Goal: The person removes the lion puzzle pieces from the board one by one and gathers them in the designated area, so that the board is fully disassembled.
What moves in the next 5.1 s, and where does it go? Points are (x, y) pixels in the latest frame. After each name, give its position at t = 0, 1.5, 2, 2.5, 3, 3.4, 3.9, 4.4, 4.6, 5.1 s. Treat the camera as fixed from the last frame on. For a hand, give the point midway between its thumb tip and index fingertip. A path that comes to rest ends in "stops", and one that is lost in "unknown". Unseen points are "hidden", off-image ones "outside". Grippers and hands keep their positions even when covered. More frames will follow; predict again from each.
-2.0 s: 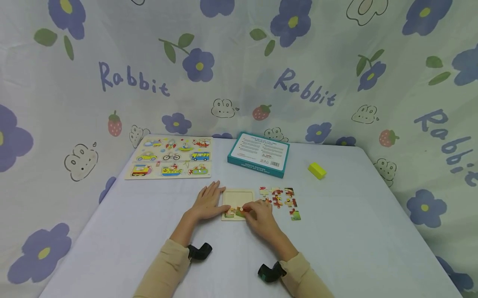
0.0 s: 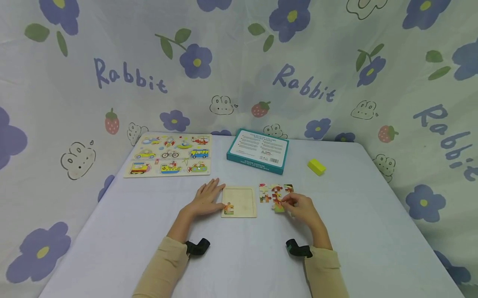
right hand: (279, 206) (278, 215) (276, 214) (264, 210) (240, 217) (234, 216) (228, 208) stops

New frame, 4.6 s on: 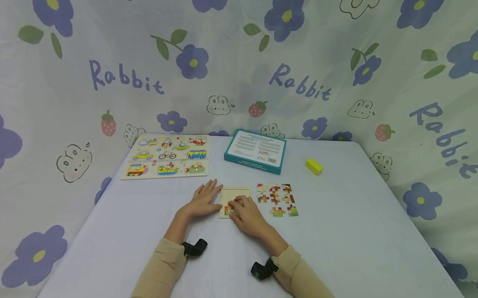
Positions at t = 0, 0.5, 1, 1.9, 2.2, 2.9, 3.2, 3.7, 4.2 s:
orange and green puzzle corner piece: (228, 210) (229, 210) (230, 210) (236, 209) (244, 206) (261, 205) (265, 209) (264, 210) hidden
right hand: (224, 210) (224, 211) (225, 209) (233, 207) (241, 204) (256, 203) (260, 205) (260, 207) unknown

